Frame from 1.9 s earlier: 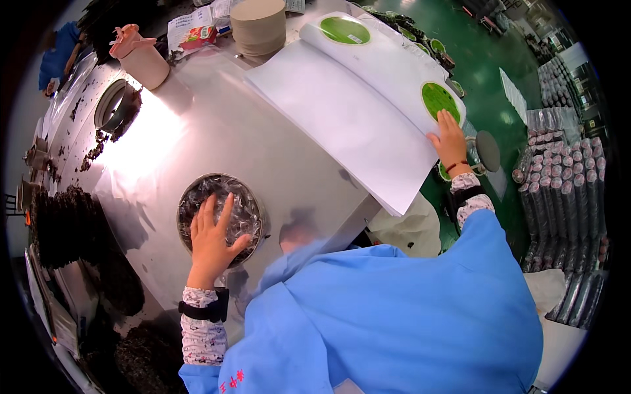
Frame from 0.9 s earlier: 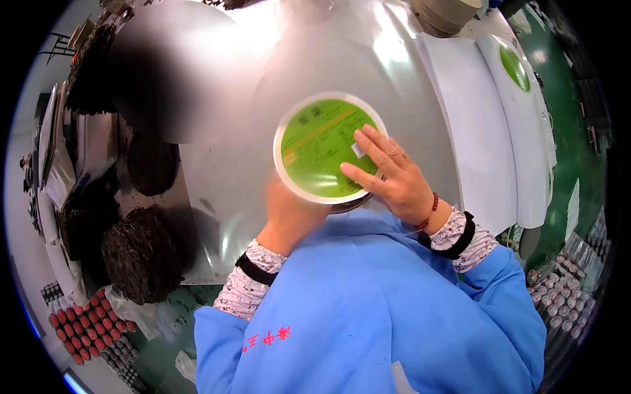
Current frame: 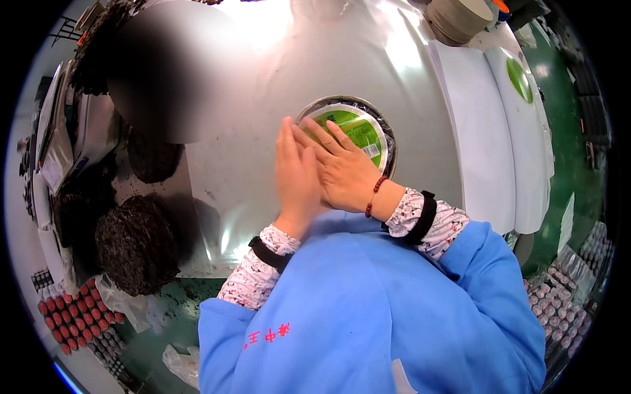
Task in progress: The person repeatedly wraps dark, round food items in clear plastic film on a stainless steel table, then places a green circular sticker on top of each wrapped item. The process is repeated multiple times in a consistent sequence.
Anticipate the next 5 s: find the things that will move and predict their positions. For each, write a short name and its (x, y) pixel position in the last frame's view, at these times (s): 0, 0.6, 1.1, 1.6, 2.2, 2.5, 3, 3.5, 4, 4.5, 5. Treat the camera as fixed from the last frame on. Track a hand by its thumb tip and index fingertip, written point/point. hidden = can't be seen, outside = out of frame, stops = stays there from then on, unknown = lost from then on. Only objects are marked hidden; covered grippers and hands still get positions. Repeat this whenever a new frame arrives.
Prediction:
round metal mold: (344, 149) (348, 163) (330, 93) stops
film-wrapped seaweed cake: (344, 150) (352, 164) (550, 66) hidden hidden hidden hidden hidden hidden hidden hidden
green round sticker: (343, 150) (354, 165) (555, 68) hidden hidden hidden hidden hidden hidden hidden hidden
clear plastic film sheet: hidden hidden (334, 119) (335, 138) (337, 96) (324, 98) stops
beige cardboard disc: hidden hidden hidden hidden outside outside outside (319, 74) hidden hidden hidden
dark seaweed disc: (155, 152) (155, 152) (155, 152) (155, 152) (155, 152) (155, 152) (152, 144) (159, 138) (334, 90) (331, 99) (330, 100)
left hand: (301, 146)/(284, 121) (285, 147)/(307, 140) (257, 144)/(254, 130) (347, 226)/(358, 202) (393, 236)/(405, 194) (323, 230)/(318, 191) (183, 143)/(158, 136) (151, 149)/(140, 143) (329, 135)/(317, 68) (322, 132)/(284, 81) (190, 145)/(170, 136)
right hand: (307, 178)/(295, 139) (407, 109)/(380, 96) (523, 111)/(507, 99) (403, 197)/(408, 191) (434, 179)/(446, 166) (440, 86)/(439, 79) (472, 13)/(473, 8) (362, 134)/(355, 123) (350, 122)/(339, 72) (317, 134)/(294, 103) (354, 138)/(376, 130)

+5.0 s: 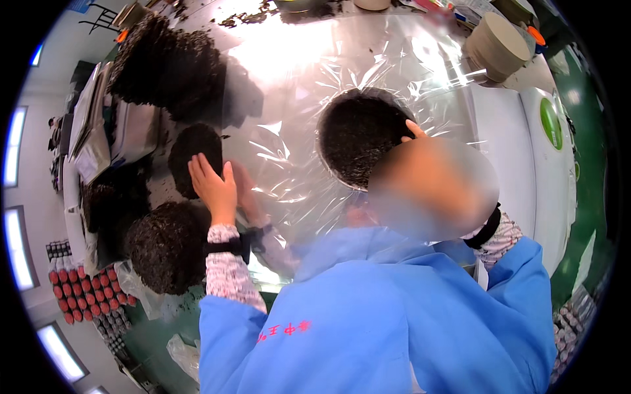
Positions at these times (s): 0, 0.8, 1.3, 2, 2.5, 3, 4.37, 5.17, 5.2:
round metal mold: (368, 139) (368, 139) (368, 139) (368, 139) (368, 139) (368, 139) (368, 139) (378, 165) (382, 179)
clear plastic film sheet: (360, 140) (360, 140) (360, 140) (360, 140) (360, 140) (374, 141) (340, 151) (371, 146) (375, 158)
dark seaweed disc: (195, 160) (349, 123) (367, 138) (364, 142) (368, 139) (374, 137) (368, 134) (378, 163) (382, 177)
left hand: (229, 163)/(210, 151) (301, 158)/(306, 140) (386, 154)/(374, 138) (389, 155)/(385, 126) (404, 164)/(398, 129) (404, 165)/(402, 128) (357, 222)/(352, 185) (404, 187)/(395, 135) (406, 202)/(401, 146)
right hand: (384, 181)/(406, 172) (382, 76)/(381, 74) (381, 96)/(387, 90) (366, 91)/(378, 77) (368, 100)/(378, 84) (457, 194)/(454, 174) (356, 182)/(369, 182) (445, 153)/(437, 141) (447, 145)/(434, 134)

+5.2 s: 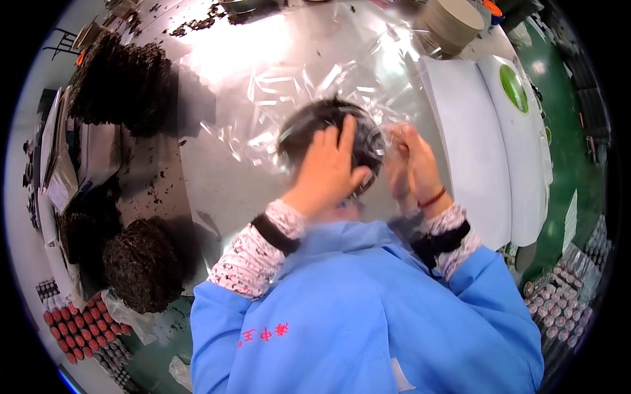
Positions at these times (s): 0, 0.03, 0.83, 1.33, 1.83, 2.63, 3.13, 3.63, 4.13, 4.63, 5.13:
round metal mold: (332, 151) (338, 165) (345, 177) (346, 176) (346, 176) (346, 176) (346, 176) (346, 176) (346, 176) (346, 176) (344, 193)
green round sticker: (514, 89) (514, 89) (514, 89) (514, 89) (514, 89) (515, 88) (508, 75) (347, 173) (346, 172) (345, 180) (360, 207)
clear plastic film sheet: (320, 133) (327, 144) (319, 159) (348, 175) (346, 174) (345, 176) (345, 176) (345, 176) (345, 176) (345, 176) (352, 199)
dark seaweed disc: (332, 149) (338, 163) (345, 177) (346, 176) (346, 176) (346, 176) (346, 176) (346, 176) (346, 176) (346, 176) (352, 197)
left hand: (363, 170)/(346, 118) (368, 184)/(354, 128) (294, 221)/(300, 152) (348, 179)/(351, 168) (361, 194)/(367, 144) (345, 206)/(368, 167) (349, 186)/(368, 170) (347, 210)/(354, 191) (320, 202)/(320, 175) (300, 177)/(288, 158) (285, 171)/(312, 169)
right hand: (400, 128)/(390, 117) (400, 119)/(386, 111) (357, 192)/(361, 172) (361, 190)/(351, 153) (373, 170)/(359, 156) (497, 114)/(507, 100) (504, 85)/(506, 88) (385, 203)/(370, 188) (335, 187)/(318, 151) (368, 157)/(374, 125) (390, 164)/(373, 125)

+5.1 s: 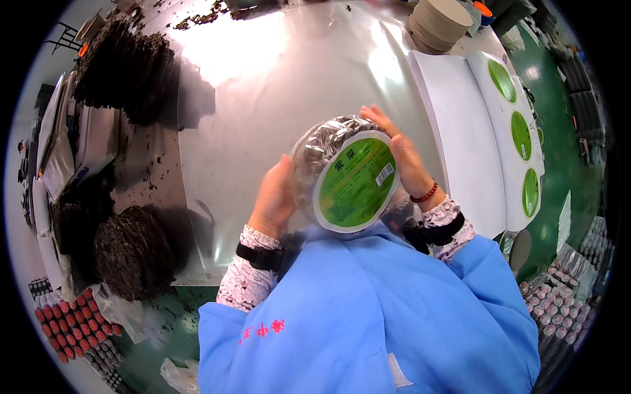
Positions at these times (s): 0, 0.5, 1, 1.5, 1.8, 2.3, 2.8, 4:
round metal mold: (340, 173) (306, 116) stops
green round sticker: (356, 182) (555, 69) hidden hidden hidden hidden hidden hidden
clear plastic film sheet: (348, 174) (550, 69) hidden hidden hidden hidden hidden hidden
clear plastic film sheet: hidden (320, 140) (321, 149) (296, 117) (307, 121) (307, 126) stops
beige cardboard disc: (451, 10) (451, 10) (451, 10) (451, 10) (451, 10) (451, 10) outside (298, 101)
dark seaweed disc: (348, 174) (550, 69) hidden hidden hidden hidden hidden hidden
stack of dark seaweed discs: (134, 252) (134, 252) (134, 252) (134, 252) (134, 252) (130, 251) (137, 177) (134, 174)
left hand: (282, 153)/(308, 154) (309, 188)/(299, 160) (327, 223)/(334, 207) (354, 196)/(354, 157) (336, 244)/(339, 198) (148, 255)/(113, 252) (142, 196)/(126, 178) (156, 150)/(145, 105)
right hand: (385, 142)/(367, 110) (442, 171)/(440, 155) (387, 211)/(391, 203) (410, 141)/(424, 135) (398, 193)/(405, 182) (456, 17)/(456, 7) (456, 28)/(457, 22) (336, 136)/(335, 130)

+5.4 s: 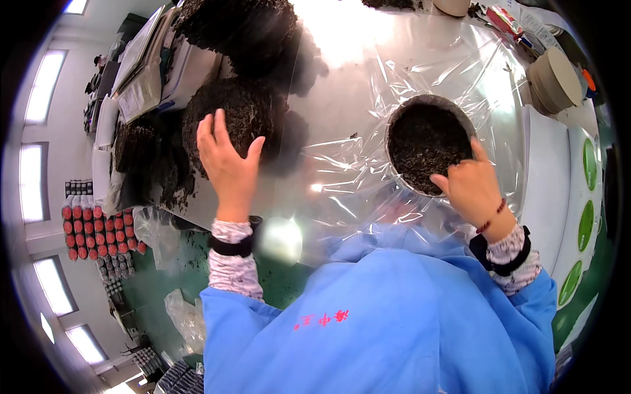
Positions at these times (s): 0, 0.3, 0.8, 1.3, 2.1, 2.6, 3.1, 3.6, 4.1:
round metal mold: (431, 146) (431, 146) (431, 146) (431, 146) (431, 146) (431, 146) (431, 146) (431, 146) (428, 187)
clear plastic film sheet: (419, 148) (419, 148) (419, 148) (419, 148) (419, 148) (431, 146) (419, 129) (399, 142) (423, 146)
dark seaweed disc: (225, 128) (206, 121) (425, 139) (422, 146) (424, 146) (428, 144) (430, 141) (439, 145) (430, 186)
left hand: (252, 140)/(231, 116) (202, 147)/(184, 127) (401, 127)/(385, 106) (451, 167)/(445, 125) (449, 176)/(450, 126) (449, 176)/(456, 134) (431, 132)/(433, 115) (412, 206)/(393, 157) (434, 203)/(458, 158)
right hand: (431, 184)/(445, 174) (464, 129)/(464, 111) (449, 102)/(456, 100) (444, 114)/(446, 104) (489, 170)/(510, 128) (513, 222)/(500, 212) (416, 191)/(425, 151) (411, 180)/(415, 181) (483, 138)/(477, 130)

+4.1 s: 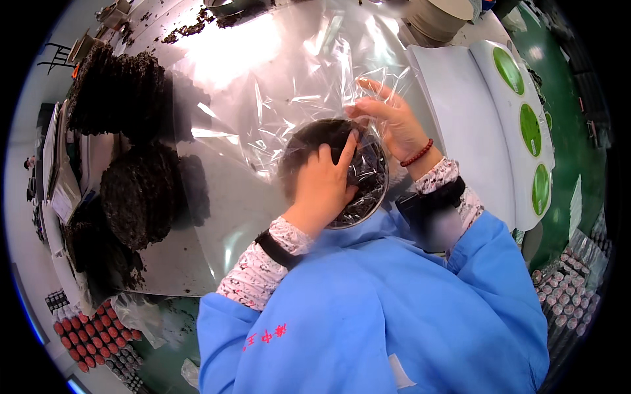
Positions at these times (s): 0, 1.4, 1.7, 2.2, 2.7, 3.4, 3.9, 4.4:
green round sticker: (530, 129) (530, 129) (530, 129) (530, 129) (530, 129) (528, 129) (573, 164) (334, 167)
clear plastic film sheet: (311, 138) (332, 167) stops
left hand: (348, 186)/(352, 133) (326, 171)/(331, 142) (342, 180)/(353, 148) (350, 190)/(358, 150) (342, 190)/(356, 150) (344, 191)/(357, 149) (349, 177)/(358, 147) (329, 199)/(338, 177)
right hand: (364, 103)/(358, 97) (347, 184)/(337, 161) (365, 167)/(353, 152) (449, 122)/(454, 110) (513, 136)/(521, 134) (506, 138)/(514, 128) (582, 179)/(586, 185) (373, 194)/(353, 179)

